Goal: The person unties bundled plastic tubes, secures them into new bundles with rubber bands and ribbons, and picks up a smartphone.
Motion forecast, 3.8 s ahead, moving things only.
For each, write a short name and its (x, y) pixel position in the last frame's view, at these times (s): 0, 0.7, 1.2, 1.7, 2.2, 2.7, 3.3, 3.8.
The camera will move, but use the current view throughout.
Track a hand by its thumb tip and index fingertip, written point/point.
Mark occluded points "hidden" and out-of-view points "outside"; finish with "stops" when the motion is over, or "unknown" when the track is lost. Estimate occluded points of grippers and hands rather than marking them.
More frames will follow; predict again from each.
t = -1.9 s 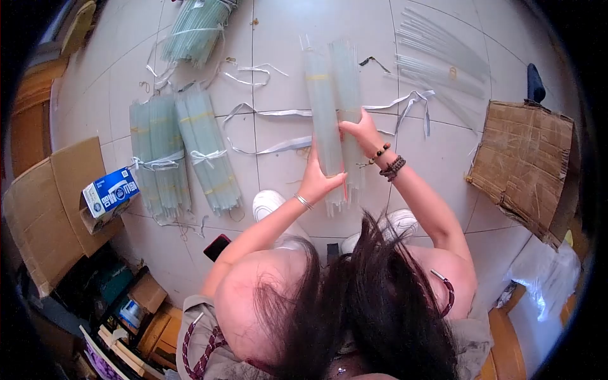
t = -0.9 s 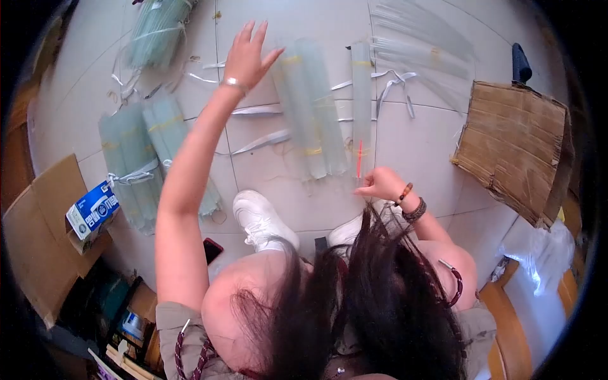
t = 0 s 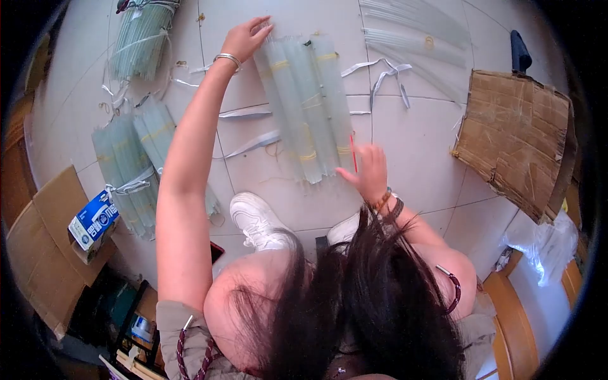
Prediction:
large bundle of plastic tubes: (306, 109) (305, 110) (305, 110) (305, 110) (267, 183) (264, 146) (291, 120) (300, 120)
white ribbon: (249, 114) (249, 114) (240, 120) (338, 118) (244, 163) (263, 59) (302, 128) (324, 117)
left hand: (272, 27)/(266, 16) (227, 101)/(215, 88) (185, 144)/(193, 144) (344, 131)/(358, 125) (109, 240)/(180, 186) (266, 132)/(169, 90) (306, 141)/(247, 115) (314, 143)/(274, 119)
right hand: (343, 167)/(352, 147) (377, 115)/(370, 97) (398, 99)/(395, 99) (348, 120)/(361, 130) (346, 121)/(341, 101) (278, 118)/(288, 137) (319, 137)/(319, 153) (369, 109)/(357, 112)

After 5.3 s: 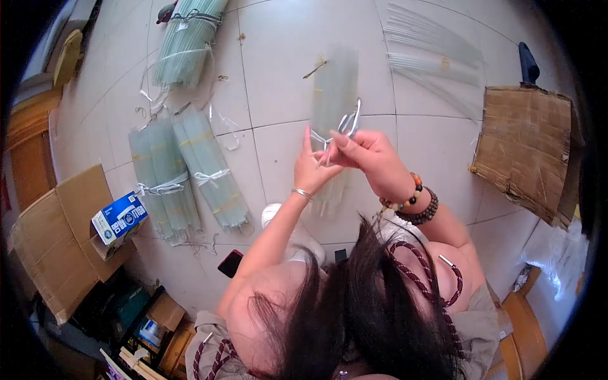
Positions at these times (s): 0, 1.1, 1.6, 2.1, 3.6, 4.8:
large bundle of plastic tubes: (333, 128) (308, 131) (315, 140) (320, 143) (333, 151) (333, 151)
white ribbon: (340, 131) (333, 159) (338, 163) (346, 180) (340, 149) (345, 148)
left hand: (341, 166)/(306, 128) (307, 186)/(331, 140) (314, 194)/(330, 151) (318, 210)/(337, 160) (313, 118)/(313, 106) (340, 135)/(354, 126)
right hand: (338, 136)/(329, 159) (346, 90)/(335, 95) (353, 118)/(353, 120) (348, 129)/(354, 130) (371, 91)/(363, 102) (359, 132)/(344, 122)

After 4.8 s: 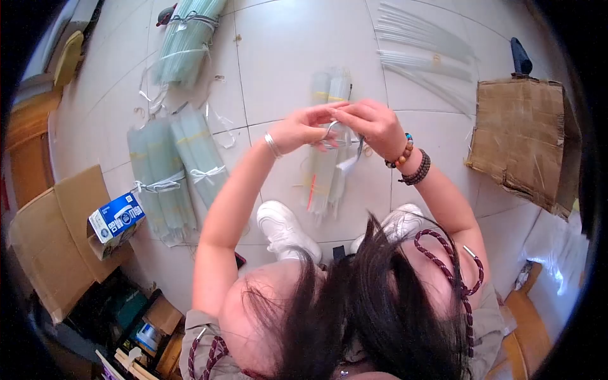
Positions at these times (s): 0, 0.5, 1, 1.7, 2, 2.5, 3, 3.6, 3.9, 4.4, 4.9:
large bundle of plastic tubes: (326, 152) (326, 152) (326, 152) (326, 152) (326, 152) (326, 152) (326, 152) (326, 152) (352, 128) hidden (580, 183)
white ribbon: (337, 138) (330, 139) (327, 139) (316, 133) (320, 133) (331, 137) (333, 134) (328, 138) (339, 122) (526, 59) hidden
left hand: (332, 126)/(346, 118) (290, 121)/(302, 146) (270, 111)/(278, 126) (305, 87)/(318, 105) (276, 89)/(288, 97) (327, 144)/(335, 131) (331, 137)/(332, 123) (294, 136)/(293, 129) (328, 172)/(314, 150) (275, 100)/(266, 81) (291, 147)/(293, 131)
right hand: (350, 122)/(335, 111) (371, 103)/(375, 140) (385, 104)/(394, 130) (331, 139)/(323, 137) (341, 124)/(333, 119) (340, 149)/(330, 146) (340, 132)/(341, 126) (355, 151)/(357, 150) (327, 148)/(334, 137) (533, 101)/(503, 66) unknown

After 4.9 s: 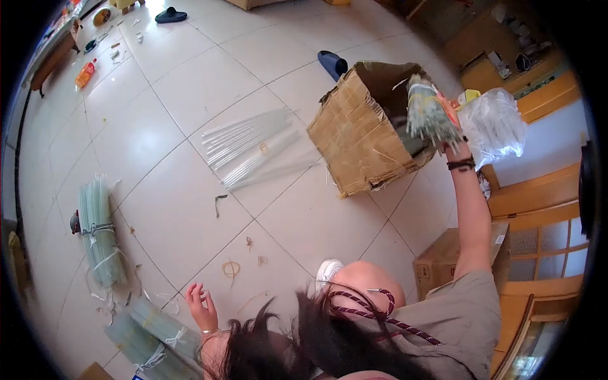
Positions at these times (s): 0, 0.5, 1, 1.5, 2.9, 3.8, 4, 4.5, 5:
small bunch of clear plastic tubes: (258, 147) (258, 147) (258, 147) (266, 189) (198, 268) (162, 278) (141, 287) (197, 255) (201, 261)
rubber band: (261, 261) (261, 261) (261, 261) (261, 261) (261, 261) (222, 239) (199, 255) (207, 242) (235, 306)
left hand: (207, 294)/(201, 285) (210, 295)/(208, 288) (222, 312)/(220, 307) (231, 310)/(229, 306) (194, 264)/(186, 268) (169, 271)/(170, 271) (151, 281)/(152, 280) (209, 284)/(207, 277) (201, 277)/(201, 280)
right hand: (440, 95)/(423, 92) (406, 67)/(414, 69) (248, 141)/(242, 110) (273, 186)/(255, 174) (220, 270)/(207, 258) (212, 249)/(210, 241) (199, 260)/(193, 255) (194, 271)/(179, 254) (250, 328)/(219, 325)

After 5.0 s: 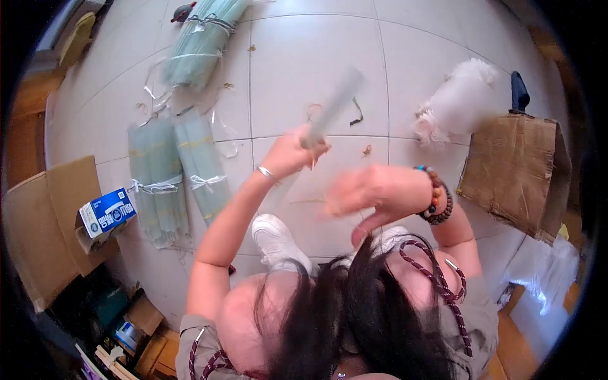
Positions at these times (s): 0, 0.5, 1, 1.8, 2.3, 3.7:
small bunch of clear plastic tubes: (318, 128) (322, 163) (322, 157) (314, 150) (313, 172) hidden
rubber band: (333, 204) (317, 117) (360, 106) (376, 126) hidden hidden
left hand: (323, 144)/(317, 147) (312, 186)/(303, 182) (307, 172)/(302, 168) (302, 173)/(296, 161) (325, 176)/(327, 159) (248, 254)/(255, 259)
right hand: (361, 249)/(327, 217) (380, 210)/(328, 107) (391, 195)/(368, 105) (375, 157)/(346, 115) (348, 174)/(339, 159) (541, 178)/(539, 177)

